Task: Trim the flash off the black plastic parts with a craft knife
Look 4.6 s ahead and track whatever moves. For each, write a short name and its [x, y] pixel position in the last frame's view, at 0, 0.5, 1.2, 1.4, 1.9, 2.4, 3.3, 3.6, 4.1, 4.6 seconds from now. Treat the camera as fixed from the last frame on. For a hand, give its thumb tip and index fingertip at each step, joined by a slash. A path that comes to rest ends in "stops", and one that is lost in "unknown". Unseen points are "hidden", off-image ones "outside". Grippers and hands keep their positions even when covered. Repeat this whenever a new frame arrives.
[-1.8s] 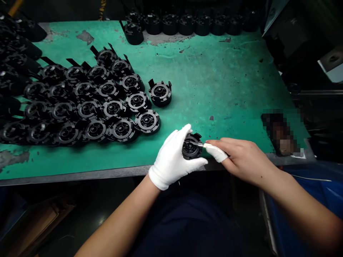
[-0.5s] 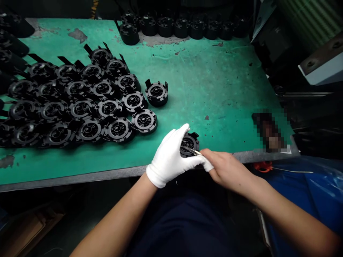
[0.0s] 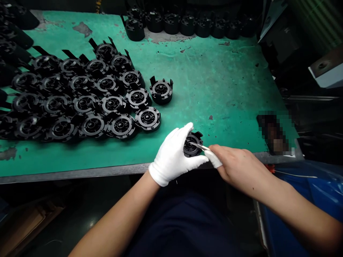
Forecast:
craft knife: [206, 149] [207, 148] [221, 144] [209, 142] [206, 139] [210, 150] [212, 142] [211, 147] [209, 153] [205, 132]
left hand: [207, 160]/[194, 124] [208, 162]/[195, 126] [205, 158]/[194, 136] [204, 157]/[188, 126] [204, 156]/[190, 128] [204, 156]/[190, 129] [201, 174]/[178, 142] [203, 156]/[186, 127] [207, 156]/[189, 132] [201, 173]/[187, 149]
right hand: [222, 160]/[209, 154] [228, 158]/[215, 158] [230, 151]/[217, 144] [221, 147]/[209, 139] [221, 142]/[206, 136] [226, 157]/[209, 151] [219, 147]/[205, 135] [224, 157]/[209, 146] [224, 164]/[207, 151] [208, 147]/[201, 139]

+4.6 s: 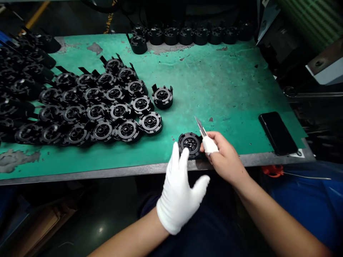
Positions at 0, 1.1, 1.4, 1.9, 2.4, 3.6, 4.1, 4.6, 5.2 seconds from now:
craft knife: [204, 133] [212, 152] [209, 155] [205, 146] [204, 144] [213, 155] [215, 151] [208, 146] [209, 165]
left hand: [202, 174]/[187, 150] [208, 157]/[189, 132] [207, 157]/[189, 133] [206, 156]/[192, 137] [205, 153]/[190, 137] [209, 155]/[191, 138] [201, 162]/[196, 133] [197, 161]/[198, 133] [208, 167]/[190, 137]
right hand: [208, 148]/[201, 140] [221, 161]/[210, 153] [218, 163]/[206, 156] [215, 153]/[206, 144] [217, 150]/[206, 141] [224, 163]/[213, 152] [226, 157]/[216, 150] [227, 151]/[211, 144] [224, 173]/[205, 161]

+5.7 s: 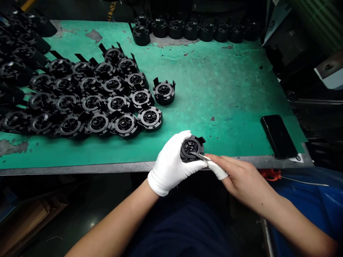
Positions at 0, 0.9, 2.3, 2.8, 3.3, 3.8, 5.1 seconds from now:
craft knife: [206, 158] [206, 161] [202, 138] [200, 138] [203, 150] [200, 151] [192, 171]
round black plastic part: [192, 150] [193, 150] [189, 141] [190, 141] [184, 144] [187, 142] [182, 145]
left hand: [208, 164]/[193, 134] [209, 167]/[194, 132] [198, 148]/[186, 123] [200, 147]/[187, 124] [194, 155]/[185, 122] [195, 155]/[192, 123] [189, 153]/[175, 126]
right hand: [221, 170]/[205, 157] [224, 170]/[203, 160] [213, 144]/[204, 136] [211, 145]/[202, 136] [217, 157]/[202, 147] [219, 159]/[200, 150] [191, 190]/[181, 182]

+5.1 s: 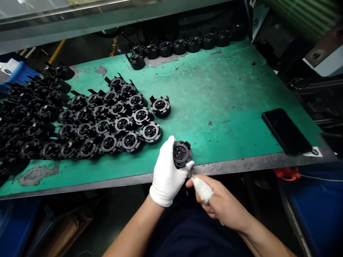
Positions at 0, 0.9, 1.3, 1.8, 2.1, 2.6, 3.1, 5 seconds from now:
craft knife: [194, 178] [235, 162] [198, 147] [198, 144] [201, 129] [207, 165] [216, 191] [203, 173]
round black plastic part: [182, 153] [176, 150] [177, 146] [177, 146] [177, 145] [184, 167] [187, 181] [179, 181]
left hand: [191, 161]/[172, 137] [177, 160]/[174, 135] [194, 154]/[169, 130] [191, 152]/[172, 131] [190, 151]/[173, 131] [176, 148]/[177, 137] [185, 172]/[186, 164] [182, 181]/[176, 161]
right hand: [194, 197]/[184, 190] [236, 160]/[227, 162] [207, 149]/[198, 145] [208, 144]/[198, 140] [212, 132]/[202, 128] [192, 181]/[186, 156] [216, 187]/[202, 181] [206, 179]/[190, 176]

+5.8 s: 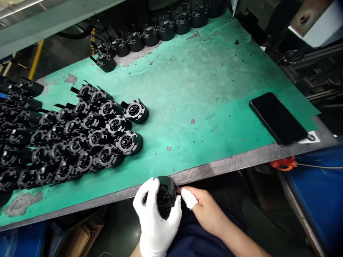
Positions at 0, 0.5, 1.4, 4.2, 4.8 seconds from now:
craft knife: [181, 191] [181, 190] [181, 189] [226, 162] [201, 151]
round black plastic part: [165, 196] [165, 196] [168, 201] [122, 99] [122, 99]
round black plastic part: [106, 62] [106, 62] [106, 62] [184, 156] [186, 152]
left hand: [172, 194]/[156, 181] [173, 194]/[159, 183] [174, 197]/[168, 196] [186, 172]/[183, 138] [191, 167]/[164, 133]
right hand: [183, 194]/[175, 198] [184, 193]/[180, 204] [183, 192]/[178, 199] [229, 169]/[217, 159] [215, 157]/[203, 149]

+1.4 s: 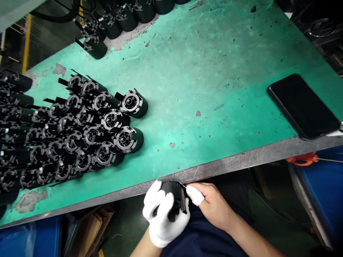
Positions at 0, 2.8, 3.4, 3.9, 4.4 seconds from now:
craft knife: [186, 187] [238, 160] [209, 148] [226, 122] [182, 152]
round black plastic part: [173, 199] [115, 89] stops
round black plastic part: [95, 47] [189, 150] [192, 145] [185, 151] [172, 144]
left hand: [179, 194]/[173, 197] [192, 171]/[189, 135] [198, 166]/[165, 129] [176, 171]/[172, 138] [174, 158]/[140, 135]
right hand: [189, 190]/[183, 197] [242, 168]/[227, 155] [225, 154]/[210, 145] [242, 129]/[226, 122] [197, 156]/[182, 148]

